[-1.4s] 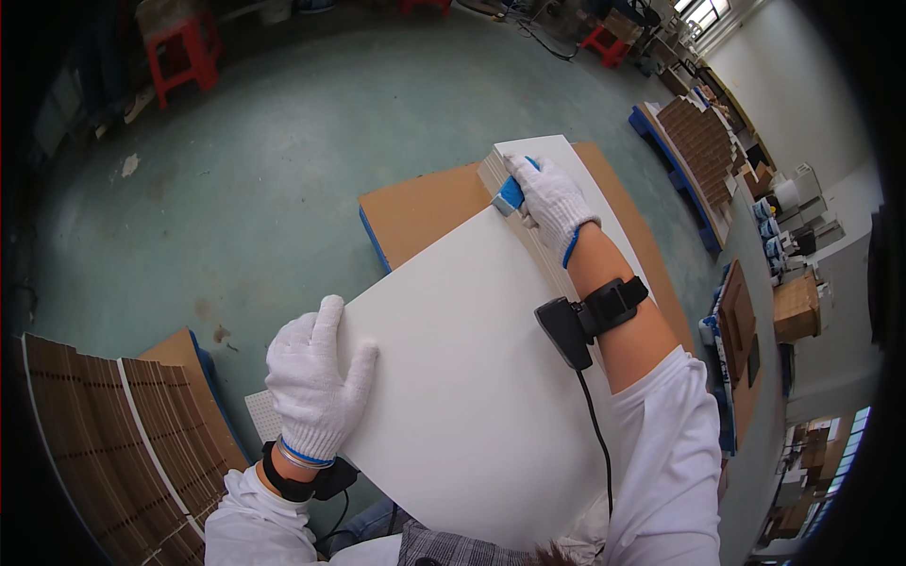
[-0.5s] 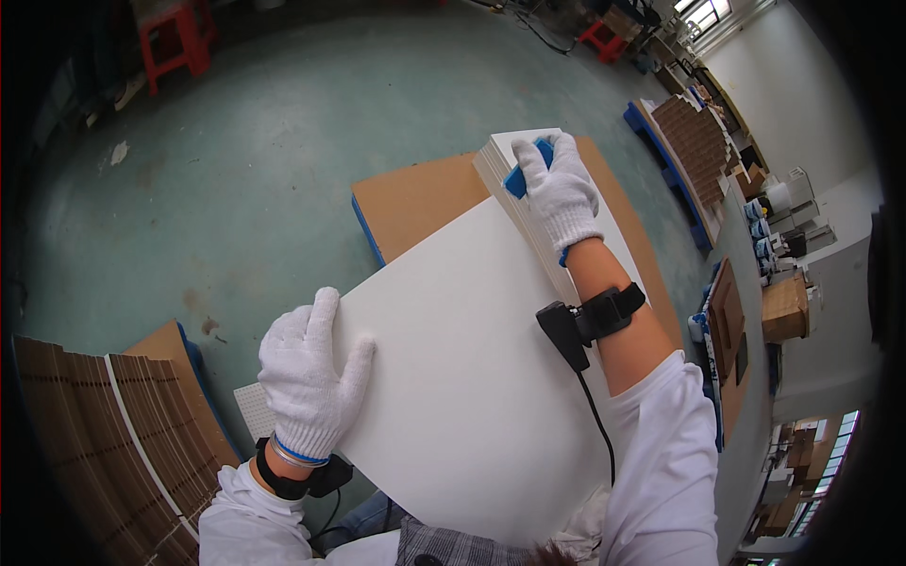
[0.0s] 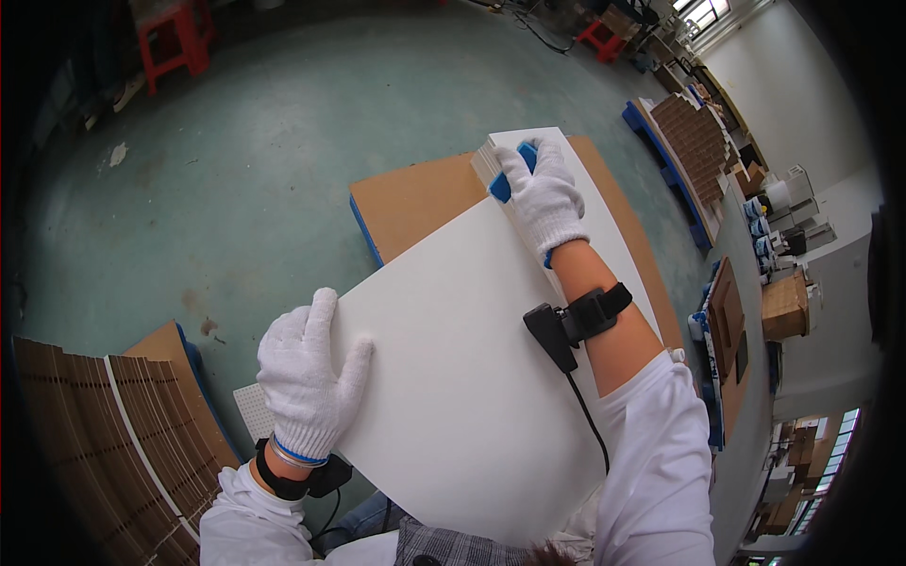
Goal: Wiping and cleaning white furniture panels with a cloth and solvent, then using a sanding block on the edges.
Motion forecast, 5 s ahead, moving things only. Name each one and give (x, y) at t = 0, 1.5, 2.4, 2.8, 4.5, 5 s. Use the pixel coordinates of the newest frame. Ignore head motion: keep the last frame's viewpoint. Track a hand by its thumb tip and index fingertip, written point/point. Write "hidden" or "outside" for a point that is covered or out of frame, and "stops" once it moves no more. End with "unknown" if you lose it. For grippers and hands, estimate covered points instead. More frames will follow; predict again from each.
blue sanding block: (512, 173) (524, 163) (516, 171) (593, 180) outside outside
long white furniture panel: (469, 382) (467, 382) (471, 382) (480, 393) (522, 456) (532, 476)
left hand: (353, 349)/(327, 297) (351, 347)/(323, 295) (356, 348)/(328, 296) (349, 346)/(323, 296) (488, 271)/(510, 260) (536, 321)/(532, 292)
right hand: (497, 150)/(526, 150) (508, 135)/(536, 147) (494, 160)/(526, 145) (591, 149)/(600, 158) outside outside

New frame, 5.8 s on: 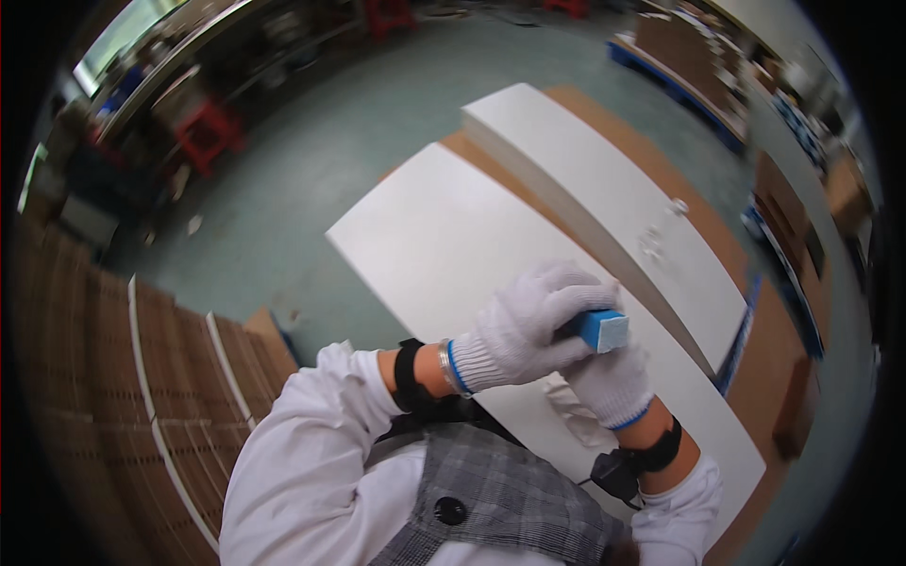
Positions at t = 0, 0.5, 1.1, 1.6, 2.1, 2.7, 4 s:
blue sanding block: (597, 330) (288, 340) (304, 393) (302, 385) hidden hidden hidden
long white furniture panel: (510, 276) (510, 276) (510, 276) (510, 276) (510, 276) (590, 382) (704, 449)
white wiping cloth: (578, 413) (596, 368) (601, 373) (596, 370) (612, 401) (588, 556) (700, 554)
left hand: (582, 338)/(605, 290) (299, 342)/(283, 345) (314, 396)/(296, 401) (307, 381)/(289, 388) (270, 249)/(262, 247) (581, 255)/(594, 232) (648, 302)/(595, 244)
right hand: (554, 342)/(563, 301) (629, 344)/(640, 304) (606, 368)/(630, 318) (592, 388)/(611, 322) (608, 410)/(612, 381) (608, 535)/(603, 525) (714, 537)/(718, 522)

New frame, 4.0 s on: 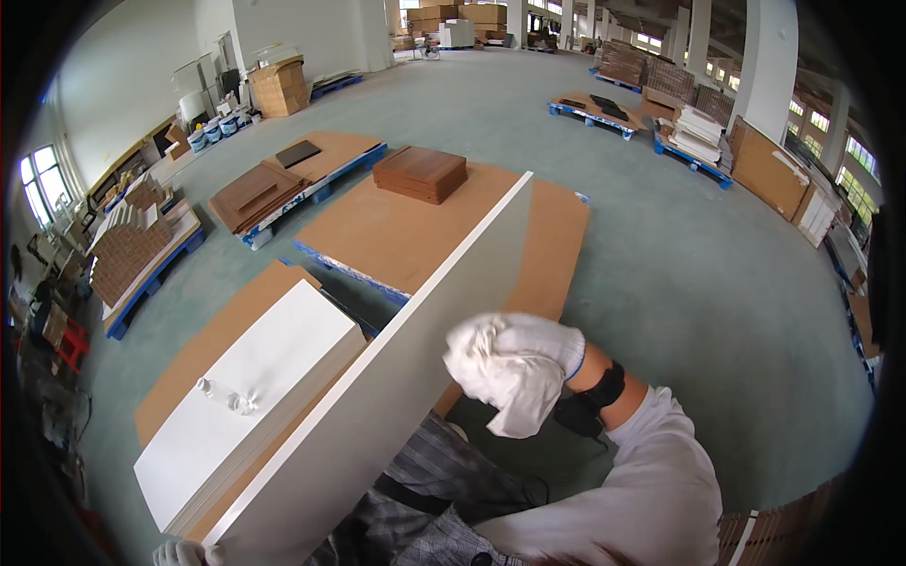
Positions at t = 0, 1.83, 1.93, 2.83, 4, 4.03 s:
long white furniture panel: (389, 389) (390, 515) (378, 510) (385, 477) (378, 473) (376, 479)
white wiping cloth: (503, 372) (608, 337) (596, 345) (461, 388) (531, 330) (544, 317)
right hand: (478, 364)/(459, 367) (572, 280)/(549, 293) (569, 300)/(546, 299) (446, 373)/(445, 368) (510, 336)/(512, 333) (528, 312)/(532, 311)

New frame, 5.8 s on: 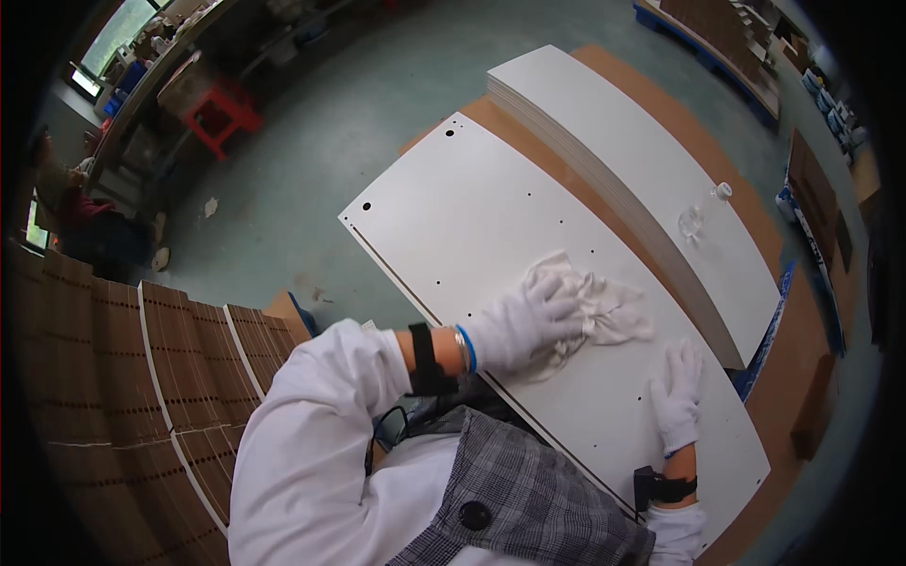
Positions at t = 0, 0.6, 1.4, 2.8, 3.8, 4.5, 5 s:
blue sanding block: hidden hidden hidden (348, 286) (371, 287) (353, 268) (319, 248)
long white furniture panel: (566, 333) (565, 316) (533, 287) (533, 287) (543, 312) (544, 297) (538, 297)
white wiping cloth: (583, 311) (481, 173) (555, 344) (621, 331) stops
left hand: (533, 329)/(564, 310) (503, 207)/(511, 184) (286, 277)/(293, 274) (350, 287)/(336, 273) (378, 292)/(364, 275) (356, 265)/(341, 255) (330, 249)/(314, 242)
right hand: (655, 388)/(671, 350) (654, 387)/(669, 347) (552, 367)/(550, 323) (619, 336)/(629, 300) (613, 336)/(630, 302) stops

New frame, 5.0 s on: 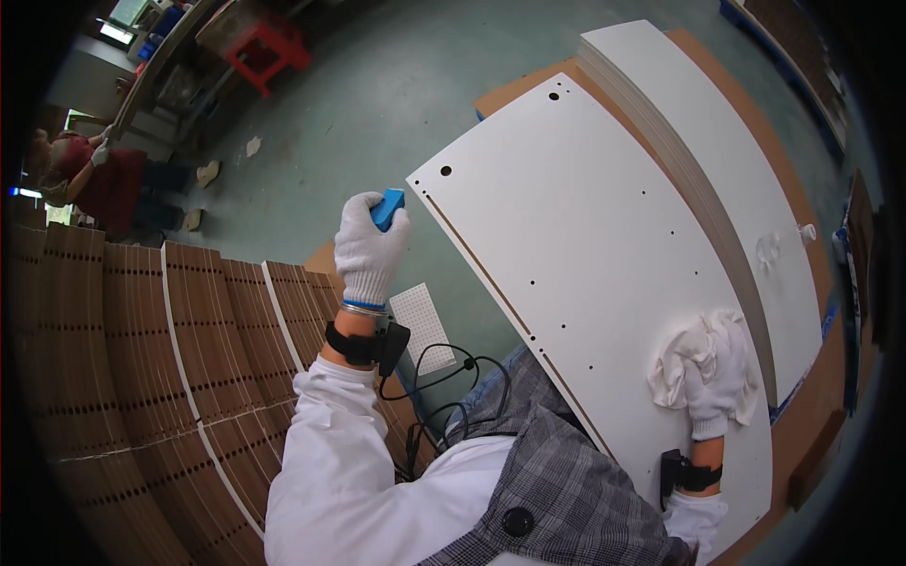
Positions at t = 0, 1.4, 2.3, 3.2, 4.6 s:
blue sanding block: (386, 209) (368, 332) (370, 346) stops
long white furniture panel: (634, 311) (646, 302) (662, 354) outside hidden
white wiping cloth: (697, 361) (758, 425) (708, 557) (753, 407) (682, 257)
left hand: (401, 212)/(380, 200) (374, 336)/(357, 345) (521, 295)/(530, 297) unknown
right hand: (685, 362)/(710, 332) (772, 413)/(768, 394) (711, 555)/(727, 537) (780, 397)/(785, 363) (726, 231)/(702, 205)

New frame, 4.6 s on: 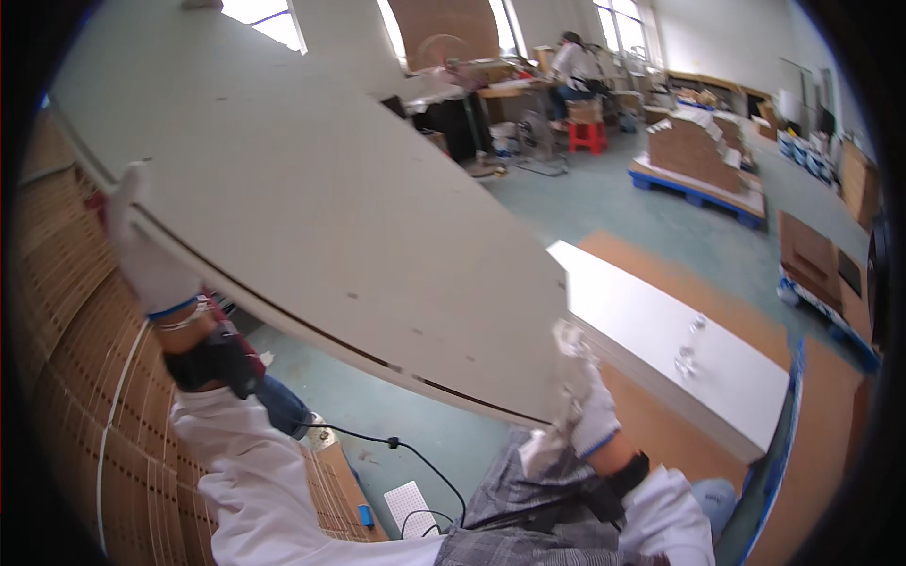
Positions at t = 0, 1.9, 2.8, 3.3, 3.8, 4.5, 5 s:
white wiping cloth: (563, 389) (748, 471) (742, 469) (742, 498) (766, 499) (763, 516) (769, 505)
long white furniture panel: (672, 344) (658, 351) (659, 354) (651, 369) (655, 396) (642, 406) (652, 414)
clear plastic bottle with white cap: (689, 347) (689, 347) (689, 347) (689, 347) (689, 347) (715, 397) (627, 379)
left hand: (134, 179)/(147, 167) (594, 367)/(591, 353) (606, 338)/(605, 344) (619, 361)/(619, 368) (646, 402)/(647, 410) (712, 419)/(710, 380) (638, 395)/(638, 366)
right hand: (586, 360)/(568, 354) (769, 448)/(762, 447) (764, 451)/(752, 449) (746, 485)/(740, 480) (739, 515)/(767, 481) (779, 494)/(772, 490) (788, 483)/(784, 480)

